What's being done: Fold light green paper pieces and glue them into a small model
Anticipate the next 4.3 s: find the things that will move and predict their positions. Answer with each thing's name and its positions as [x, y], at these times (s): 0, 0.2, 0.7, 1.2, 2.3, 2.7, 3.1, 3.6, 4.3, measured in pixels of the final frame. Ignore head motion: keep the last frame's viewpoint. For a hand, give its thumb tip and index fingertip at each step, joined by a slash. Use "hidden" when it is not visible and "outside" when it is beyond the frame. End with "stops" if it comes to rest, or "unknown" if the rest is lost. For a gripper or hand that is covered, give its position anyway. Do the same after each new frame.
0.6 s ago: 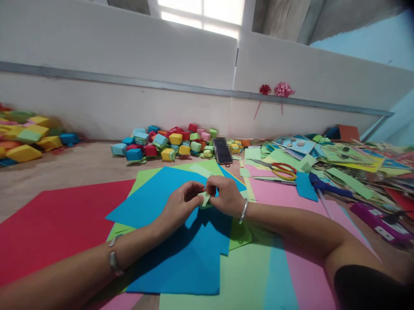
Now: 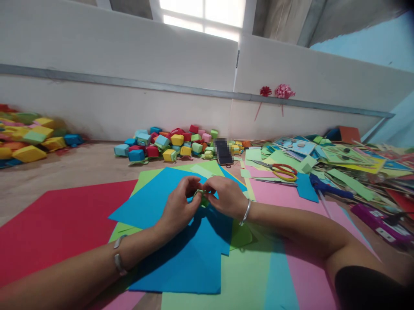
small light green paper cube: [202, 197] [202, 197] [203, 199] [205, 200] [202, 200] [201, 206] [203, 206] [202, 202] [207, 188]
left hand: [203, 192]/[200, 184] [203, 192]/[202, 190] [201, 196]/[203, 194] [204, 197]/[201, 198] [207, 202]/[205, 176] [212, 186]/[210, 201] [212, 188]/[214, 201] [202, 177]/[216, 196] [214, 195]/[210, 182]
right hand: [205, 195]/[204, 193] [204, 199]/[205, 193] [209, 195]/[204, 191] [208, 192]/[208, 195] [203, 193]/[203, 195] [205, 200]/[203, 202] [206, 199]/[202, 202] [210, 196]/[206, 199] [210, 191]/[217, 198]

